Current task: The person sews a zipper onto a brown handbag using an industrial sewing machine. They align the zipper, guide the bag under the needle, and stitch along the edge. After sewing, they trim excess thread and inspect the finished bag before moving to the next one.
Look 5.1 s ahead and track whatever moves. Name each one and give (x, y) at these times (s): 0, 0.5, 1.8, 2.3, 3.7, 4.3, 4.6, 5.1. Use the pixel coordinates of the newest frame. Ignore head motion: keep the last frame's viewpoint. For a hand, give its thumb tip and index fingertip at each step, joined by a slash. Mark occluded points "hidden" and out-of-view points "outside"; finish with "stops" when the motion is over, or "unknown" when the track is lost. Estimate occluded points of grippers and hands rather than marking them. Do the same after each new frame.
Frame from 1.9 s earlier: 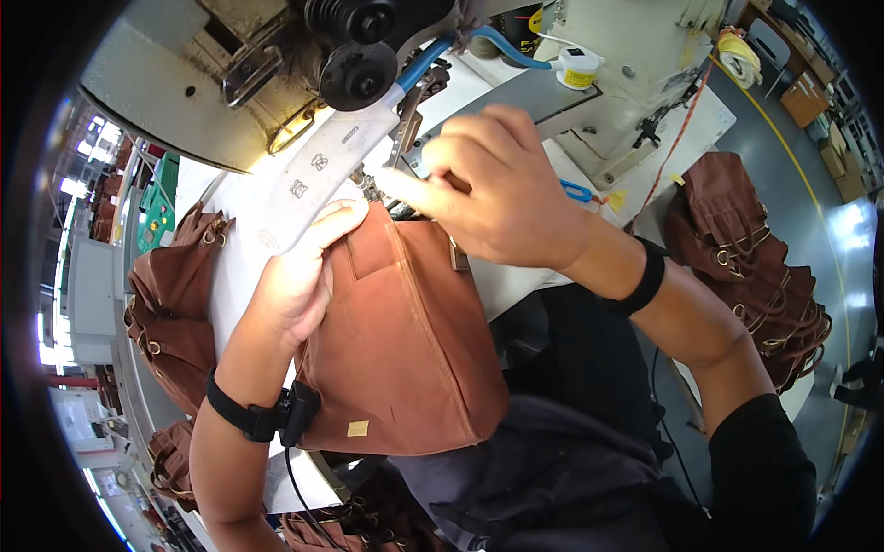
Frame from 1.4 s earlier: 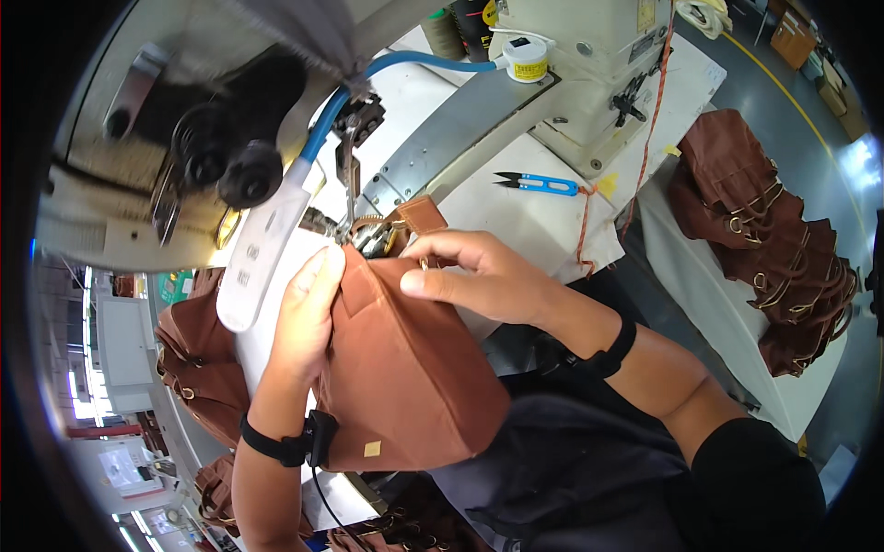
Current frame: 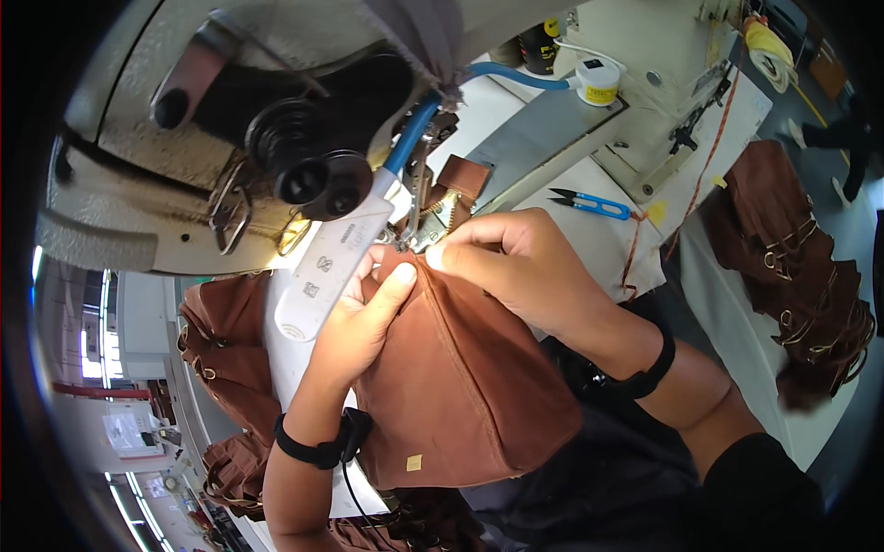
brown handbag with zipper: (463, 375) (459, 369) (465, 366) (461, 362) (462, 354) (451, 364) stops
left hand: (408, 269)/(408, 260) (400, 271)/(406, 257) (433, 281)/(411, 250) (431, 272)/(417, 220) (424, 255)/(438, 232) (423, 268)/(424, 253) (422, 267)/(415, 233) (425, 268)/(416, 240)
right hand: (444, 255)/(436, 264) (466, 245)/(431, 264) (466, 280)/(439, 260) (458, 261)/(455, 244) (470, 240)/(489, 182) (449, 219)/(447, 258) (433, 202)/(448, 241) (457, 255)/(478, 181)

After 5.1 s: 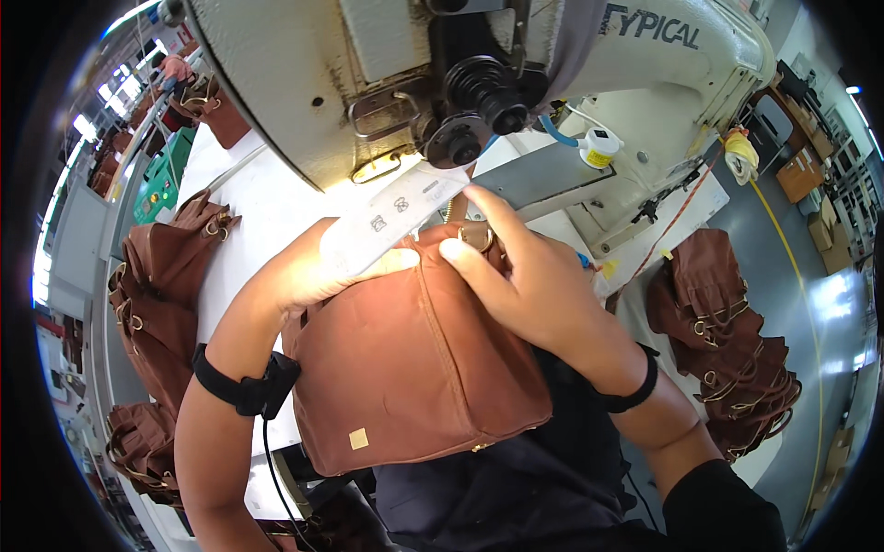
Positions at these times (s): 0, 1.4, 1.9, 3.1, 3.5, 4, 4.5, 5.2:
brown handbag with zipper: (417, 352) (427, 348) (367, 324) (344, 284) (360, 294) (352, 290) (361, 290) (365, 291)
hinged metal sewing guide: hidden hidden (421, 204) (421, 204) (421, 204) (434, 199) (451, 188) (451, 188)
left hand: (422, 260)/(406, 237) (404, 257)/(399, 203) (357, 236)/(347, 220) (352, 350)/(341, 266) (431, 372)/(382, 261) (392, 339)/(402, 261) (399, 339)/(402, 261) (420, 344)/(402, 273)
right hand: (454, 255)/(482, 200) (442, 217)/(453, 205) (447, 296)/(443, 285) (395, 341)/(415, 323) (429, 319)/(434, 327) (438, 231)/(467, 224) (509, 297)/(507, 269) (438, 339)/(449, 315)

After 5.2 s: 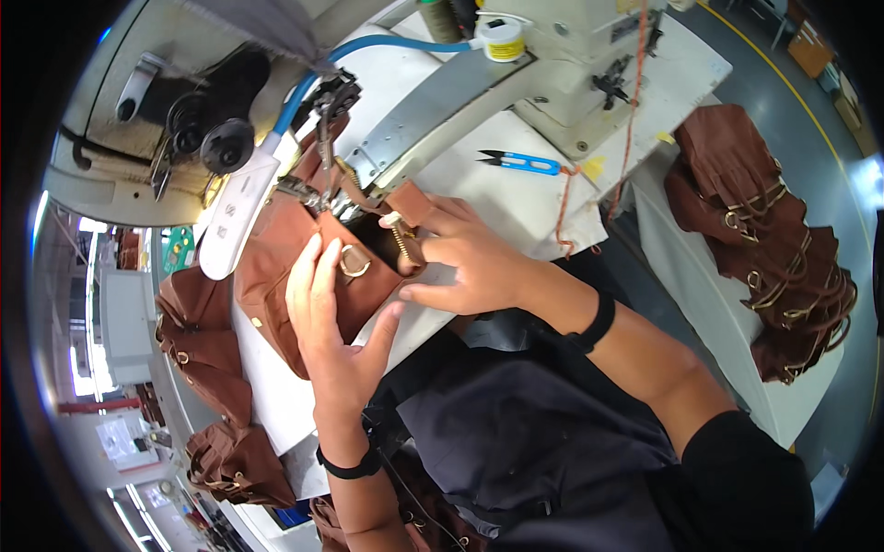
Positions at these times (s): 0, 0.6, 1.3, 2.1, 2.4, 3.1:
brown handbag with zipper: (318, 269) (303, 269) (303, 281) (296, 278) (299, 276) (292, 272)
left hand: (388, 302)/(335, 243) (347, 268)/(342, 261) (367, 275)/(340, 265) (353, 256)/(343, 261) (354, 255)/(348, 261) (358, 260)/(349, 264)
right hand: (407, 292)/(411, 265) (382, 278)/(362, 255) (379, 272)/(350, 261) (375, 255)/(351, 241) (380, 260)/(363, 254) (377, 260)/(357, 248)

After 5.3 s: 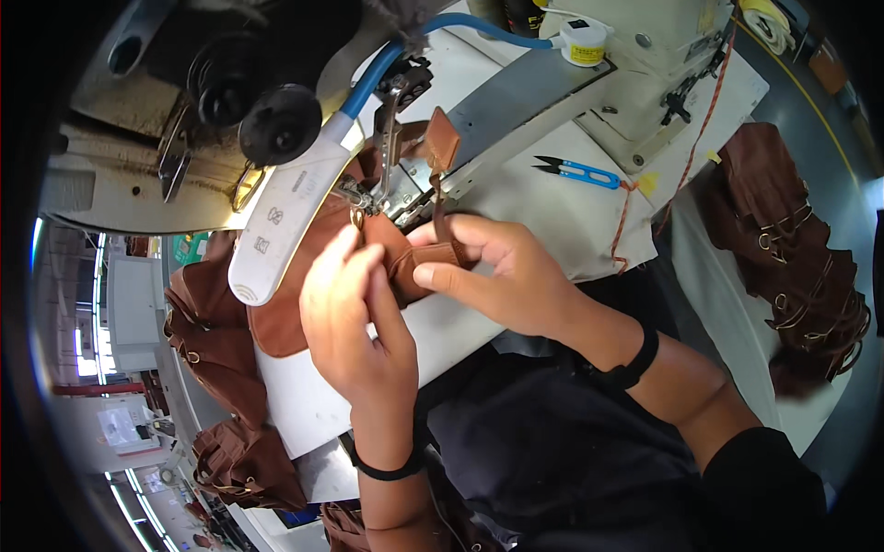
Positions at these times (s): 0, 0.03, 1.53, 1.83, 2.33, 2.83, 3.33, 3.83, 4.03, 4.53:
brown handbag with zipper: (338, 255) (339, 255) (344, 271) (342, 273) (340, 273) (323, 265) (323, 255) (325, 252) (327, 250) (302, 243)
hinged metal sewing guide: (388, 145) (388, 145) (388, 145) (388, 145) hidden hidden hidden hidden (399, 167) hidden
left hand: (372, 268)/(369, 245) (380, 279)/(379, 254) (398, 319)/(397, 262) (402, 313)/(396, 259) (401, 301)/(390, 244) (391, 291)/(389, 242) (384, 283)/(384, 229) (386, 277)/(386, 229) (379, 275)/(384, 233) (388, 273)/(389, 229)
right hand: (425, 277)/(405, 244) (423, 281)/(400, 247) (424, 265)/(405, 259) (427, 270)/(407, 263) (422, 246)/(402, 246) (411, 216)/(435, 262) (407, 208)/(442, 251) (436, 178)/(442, 191) (420, 184)/(406, 190) (416, 217)/(403, 208)

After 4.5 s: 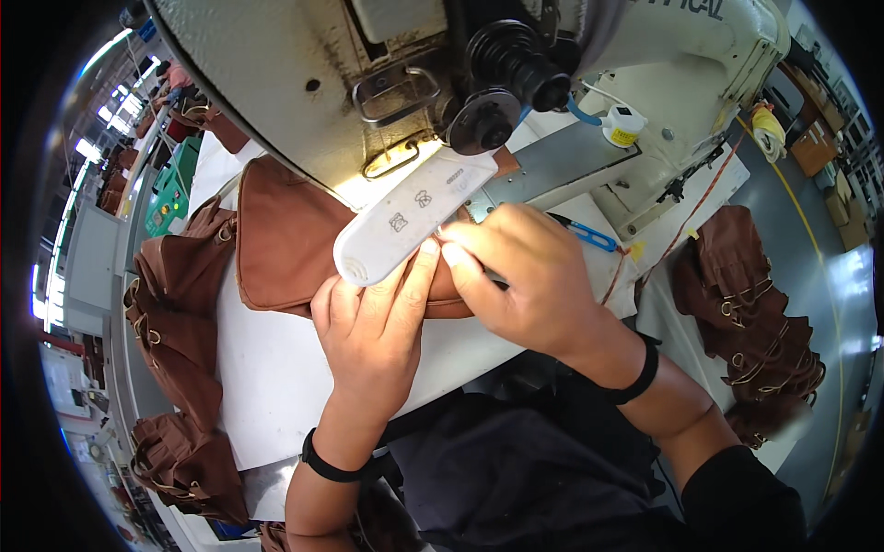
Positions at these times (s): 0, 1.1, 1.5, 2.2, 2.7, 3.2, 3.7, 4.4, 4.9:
brown handbag with zipper: (338, 241) (362, 251) (344, 243) (345, 254) (357, 262) (420, 215) (434, 200) (397, 202) (396, 198)
left hand: (411, 292)/(428, 250) (405, 292)/(424, 247) (409, 297)/(430, 255) (406, 295)/(428, 252) (443, 332)/(424, 280) (432, 303)/(393, 236) (400, 280)/(408, 239) (410, 278)/(411, 228) (408, 280)/(412, 240)
right hand: (464, 243)/(455, 233) (464, 245)/(451, 224) (467, 251)/(454, 232) (463, 250)/(455, 228) (469, 243)/(462, 202) (443, 303)/(450, 249) (448, 302)/(438, 260) unknown

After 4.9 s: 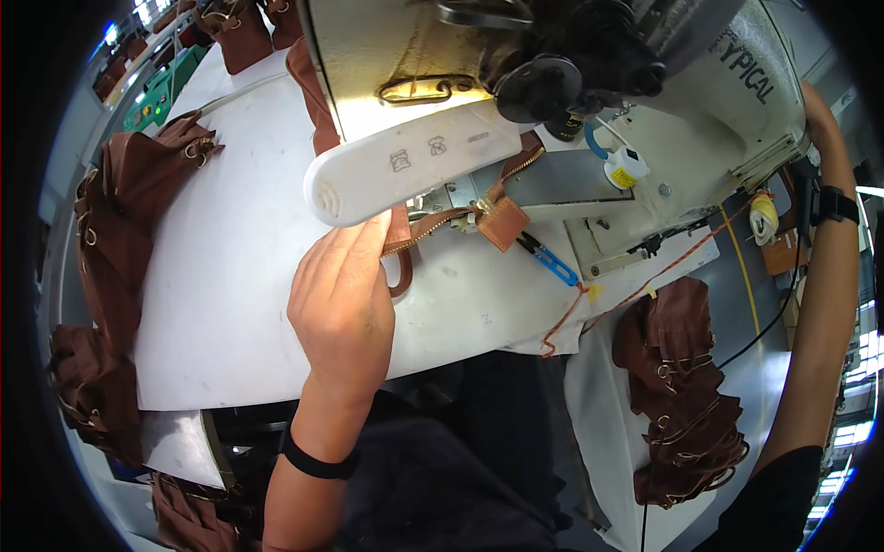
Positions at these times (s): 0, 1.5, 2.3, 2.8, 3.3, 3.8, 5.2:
brown handbag with zipper: (380, 159) (406, 176) (414, 180) (399, 175) (423, 178) (409, 183) (368, 134)
left hand: (363, 250)/(382, 208) (354, 242)/(381, 199) (352, 243)/(381, 202) (361, 254)/(383, 210) (354, 249)/(380, 206) (348, 257)/(379, 212) (373, 234)/(371, 148)
right hand: (774, 72)/(765, 82) (809, 131)/(795, 126) (805, 135)/(793, 131) (797, 143)/(797, 141) (413, 240)/(394, 256) (410, 237)/(400, 261) (864, 220)/(839, 183)

